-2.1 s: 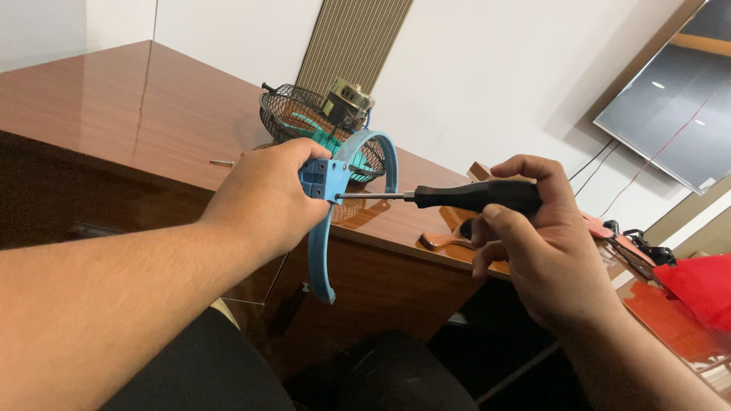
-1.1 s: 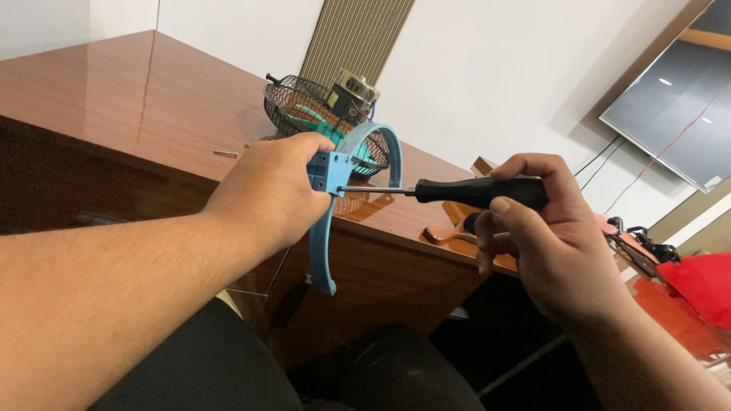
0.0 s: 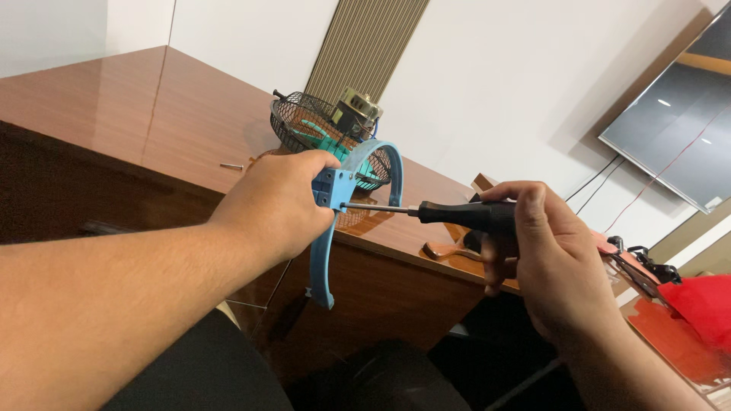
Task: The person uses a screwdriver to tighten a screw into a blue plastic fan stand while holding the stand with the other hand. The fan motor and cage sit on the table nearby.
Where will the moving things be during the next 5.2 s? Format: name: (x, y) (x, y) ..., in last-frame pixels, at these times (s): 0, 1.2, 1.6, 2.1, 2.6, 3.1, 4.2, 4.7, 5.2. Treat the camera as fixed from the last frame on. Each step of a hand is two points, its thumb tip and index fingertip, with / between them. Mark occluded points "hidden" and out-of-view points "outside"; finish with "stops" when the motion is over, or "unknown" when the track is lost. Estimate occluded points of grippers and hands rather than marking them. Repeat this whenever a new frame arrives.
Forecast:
blue plastic fan stand: (337, 190) (340, 188) (336, 202) (335, 210) (348, 188) (332, 211) (402, 179) (368, 179) (404, 159)
black-handled screwdriver: (445, 213) (450, 206) (434, 223) (422, 233) (420, 238) (368, 230) hidden hidden (431, 240)
left hand: (325, 204)/(337, 175) (340, 202)/(342, 177) (336, 223)/(333, 189) (323, 230)/(322, 207) (376, 263)/(361, 223) (690, 217)/(617, 264) outside unknown
right hand: (528, 193)/(484, 202) (498, 213)/(507, 186) (490, 209)/(473, 212) (456, 227)/(450, 222) (450, 234)/(450, 233) (448, 237)/(441, 240) (506, 244)/(508, 267) (459, 238)/(450, 247) (454, 235)/(449, 234)

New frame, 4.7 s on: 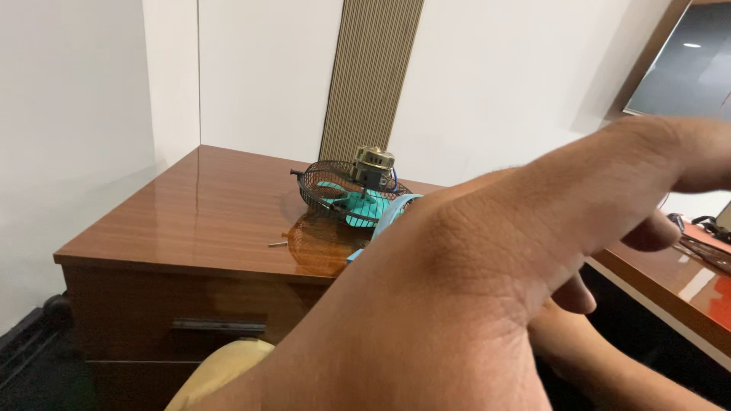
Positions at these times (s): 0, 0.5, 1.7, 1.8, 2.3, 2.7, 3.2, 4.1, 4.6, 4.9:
blue plastic fan stand: (384, 224) (414, 202) (369, 258) (371, 254) (421, 164) (418, 186) (401, 224) (409, 211) (407, 210) (402, 206)
black-handled screwdriver: hidden (452, 276) (467, 261) (472, 255) (575, 176) (570, 187) (531, 219) (548, 202) stops
right hand: (479, 269)/(473, 279) (473, 269)/(470, 268) (524, 244)/(515, 243) (529, 240)/(524, 229) (704, 157)/(636, 162) (655, 192)/(657, 155) (600, 197)/(585, 189) (635, 201)/(618, 172) (634, 203)/(626, 163) (647, 184)/(612, 176)

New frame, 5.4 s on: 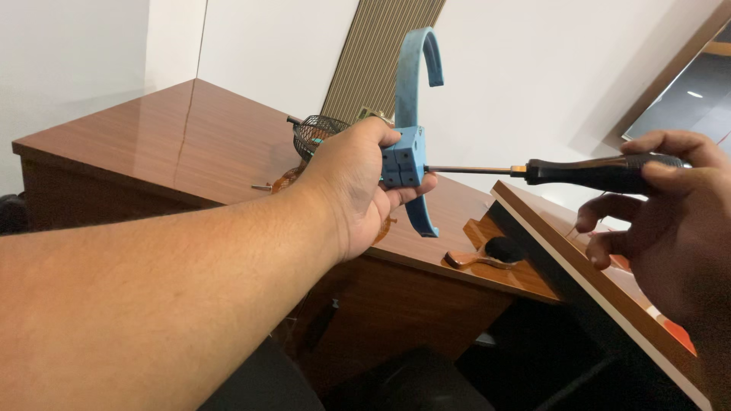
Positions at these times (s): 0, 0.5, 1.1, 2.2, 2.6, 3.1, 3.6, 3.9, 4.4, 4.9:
blue plastic fan stand: (407, 158) (414, 160) (421, 157) (392, 181) (395, 168) (402, 169) (403, 161) (408, 158) (407, 166) (408, 173)
black-handled screwdriver: (555, 172) (573, 166) (576, 168) (520, 198) (539, 183) (540, 186) (537, 184) (547, 174) (538, 186) (542, 183)
left hand: (393, 123)/(414, 148) (404, 131)/(422, 150) (408, 131)/(427, 147) (373, 125)/(394, 174) (383, 124)/(405, 162) (395, 115)/(404, 150) (389, 96)/(406, 144) (392, 100)/(406, 136) (388, 114)/(397, 143) (392, 123)/(401, 150)
right hand: (644, 171)/(635, 154) (648, 187)/(657, 127) (666, 174)/(660, 136) (609, 193)/(578, 173) (616, 199)/(617, 161) (625, 178)/(613, 161) (633, 185)/(626, 157) (641, 177)/(639, 143) (628, 158)/(595, 170) (655, 149)/(604, 167)

